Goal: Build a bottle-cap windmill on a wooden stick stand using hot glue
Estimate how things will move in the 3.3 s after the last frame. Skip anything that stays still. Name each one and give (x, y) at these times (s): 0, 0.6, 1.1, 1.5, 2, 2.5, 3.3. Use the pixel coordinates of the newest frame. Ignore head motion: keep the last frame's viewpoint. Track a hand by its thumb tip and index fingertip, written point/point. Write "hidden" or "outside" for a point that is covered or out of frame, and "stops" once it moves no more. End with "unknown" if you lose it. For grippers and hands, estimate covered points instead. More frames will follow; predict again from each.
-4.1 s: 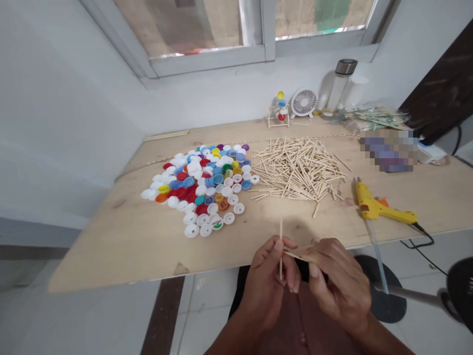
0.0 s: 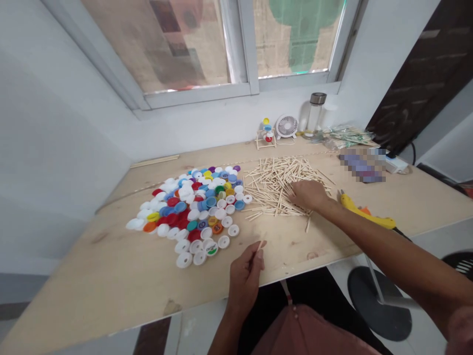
short wooden stick: (259, 248) (259, 245) (259, 246) (259, 246) (259, 217) (275, 223) (271, 229)
short wooden stick: hidden hidden hidden (288, 186) (290, 191) (280, 220) (278, 228)
left hand: (261, 253)/(264, 244) (262, 250)/(265, 241) (261, 250)/(265, 243) (261, 251)/(265, 243) (256, 224)/(262, 217) (285, 234)/(286, 242) (279, 240)/(284, 244)

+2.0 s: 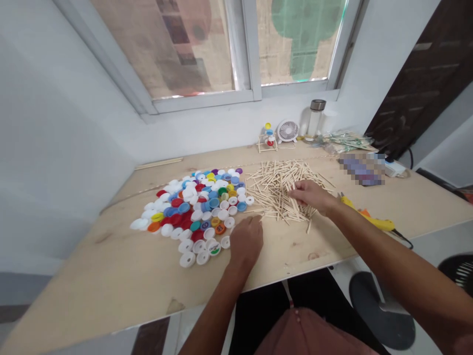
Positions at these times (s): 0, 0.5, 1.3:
short wooden stick: (261, 218) (277, 224) (273, 230)
short wooden stick: (291, 192) (281, 221) (280, 228)
left hand: (259, 224)/(264, 218) (287, 234)/(288, 242) (281, 240)/(286, 245)
right hand: (286, 194)/(298, 200) (272, 222)/(283, 226) (271, 228)/(276, 235)

